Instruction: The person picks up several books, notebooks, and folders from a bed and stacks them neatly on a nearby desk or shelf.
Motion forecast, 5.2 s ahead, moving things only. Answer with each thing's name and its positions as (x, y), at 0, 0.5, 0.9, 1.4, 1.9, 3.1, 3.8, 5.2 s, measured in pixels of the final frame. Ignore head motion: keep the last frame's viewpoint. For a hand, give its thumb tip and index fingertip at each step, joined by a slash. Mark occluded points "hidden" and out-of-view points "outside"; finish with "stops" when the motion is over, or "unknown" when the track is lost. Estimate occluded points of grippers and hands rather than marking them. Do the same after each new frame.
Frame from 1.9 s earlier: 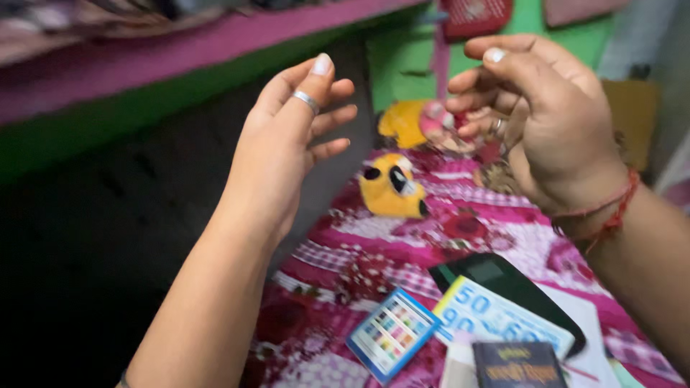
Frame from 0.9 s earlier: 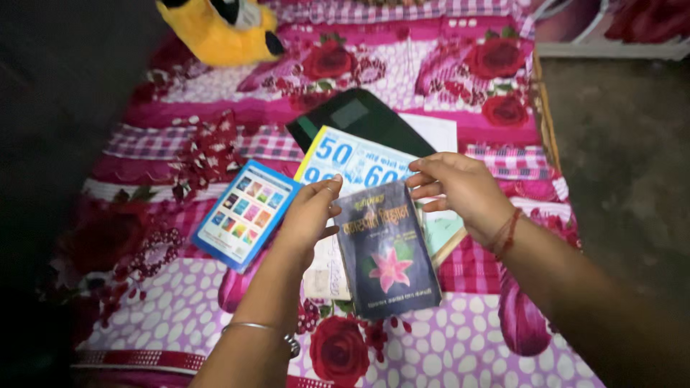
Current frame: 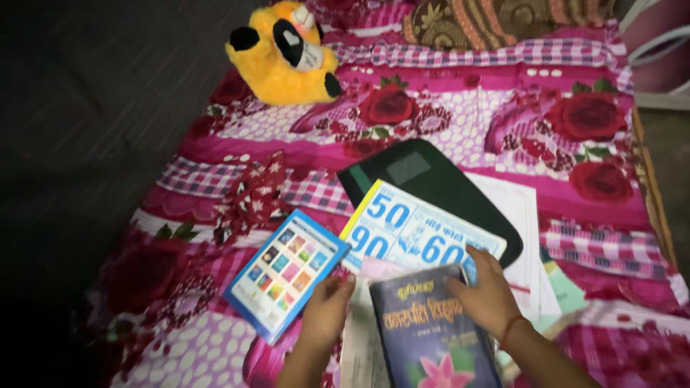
white and blue printed notebook with yellow spine: (420, 237) (420, 237) (443, 241) (439, 245) (476, 228) hidden hidden hidden
thick dark blue book with pink lily: (433, 336) (436, 333) (447, 327) (450, 339) (472, 378) (472, 378) hidden hidden
left hand: (350, 280)/(343, 281) (428, 306)/(400, 279) (434, 300)/(406, 272) (422, 303)/(401, 286) (367, 239)/(370, 250) unknown
right hand: (450, 283)/(473, 248) (465, 278)/(502, 262) (454, 271)/(490, 233) (457, 273)/(468, 256) (528, 248)/(518, 223) (432, 157)/(440, 67) unknown

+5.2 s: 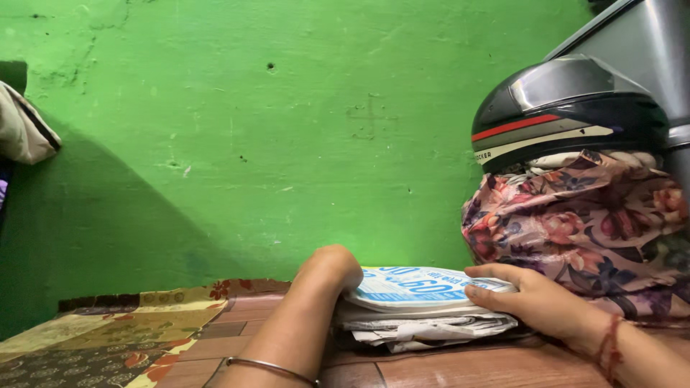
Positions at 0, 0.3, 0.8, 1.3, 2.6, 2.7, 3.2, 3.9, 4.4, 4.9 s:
white and blue printed notebook with yellow spine: (420, 287) (409, 290) (478, 292) stops
left hand: (345, 281)/(342, 280) (383, 259)/(355, 261) (552, 191)/(520, 170) unknown
right hand: (464, 290)/(460, 280) (466, 287)/(477, 280) (615, 268)/(604, 252) unknown

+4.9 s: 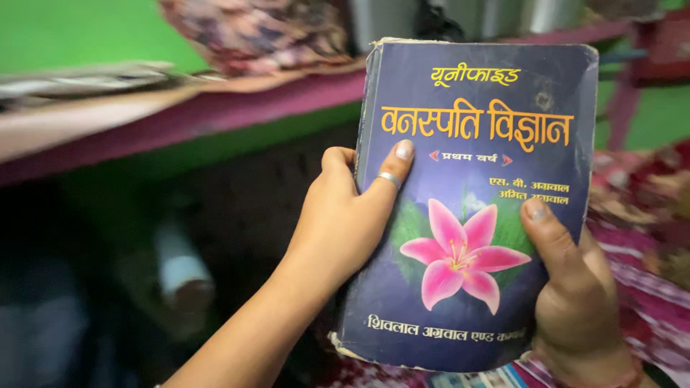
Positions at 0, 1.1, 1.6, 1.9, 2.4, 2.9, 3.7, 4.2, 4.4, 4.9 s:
thick dark blue book with pink lily: (469, 205) outside outside (69, 57) (34, 49) (21, 52) (1, 35) outside outside (17, 50)
left hand: (403, 147)/(361, 165) outside outside outside outside outside outside outside outside/(2, 38) (14, 13)/outside
right hand: (541, 206)/(511, 188) outside outside (85, 13)/(104, 40) (10, 28)/(24, 31) outside/(22, 34) (20, 29)/(38, 27) outside/(22, 24) (5, 42)/(41, 28) (38, 36)/(58, 2)

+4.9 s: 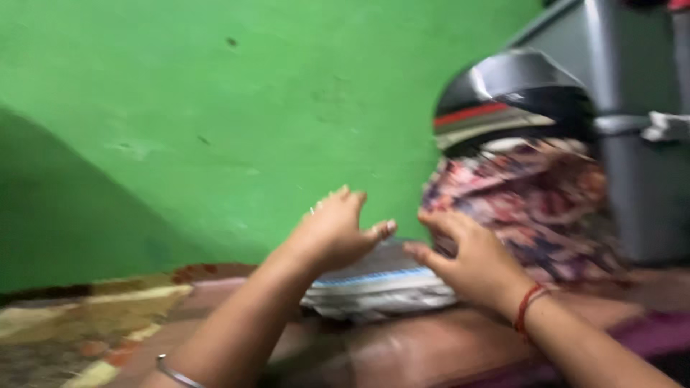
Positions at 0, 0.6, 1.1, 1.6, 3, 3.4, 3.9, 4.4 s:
left hand: (394, 230)/(360, 193) outside outside outside outside outside outside outside
right hand: (411, 251)/(421, 213) outside unknown

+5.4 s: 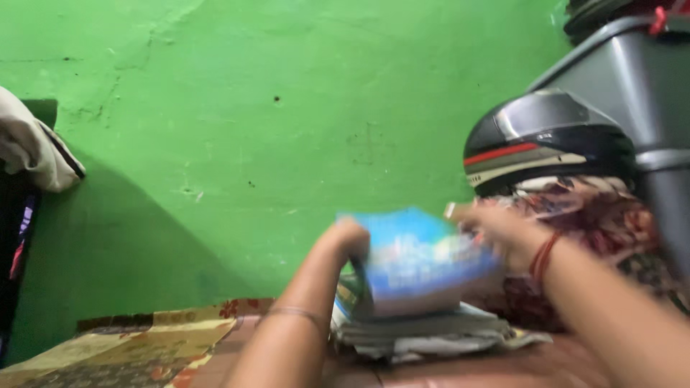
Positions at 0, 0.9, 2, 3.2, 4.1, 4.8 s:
light blue textbook: (420, 257) (383, 261) hidden hidden hidden hidden
left hand: (387, 223)/(374, 224) (369, 234)/(354, 254) outside unknown
right hand: (448, 210)/(445, 226) (390, 277)/(392, 257) outside unknown

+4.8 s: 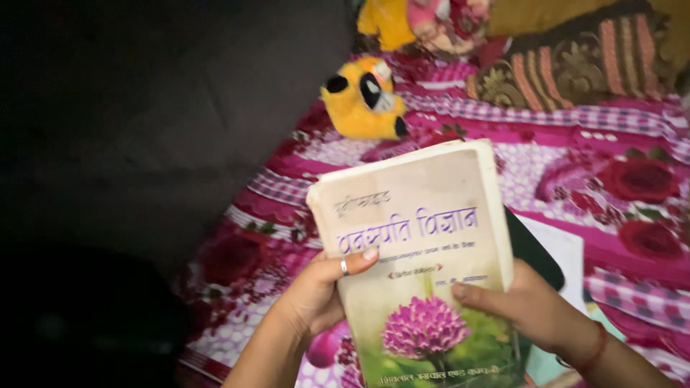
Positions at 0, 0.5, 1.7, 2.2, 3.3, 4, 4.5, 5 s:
beige book with pink clover flower: (418, 269) (290, 156) hidden hidden hidden hidden hidden hidden
left hand: (370, 255)/(389, 240) (134, 174)/(210, 150) unknown
right hand: (458, 296)/(441, 270) (409, 233)/(388, 181) unknown

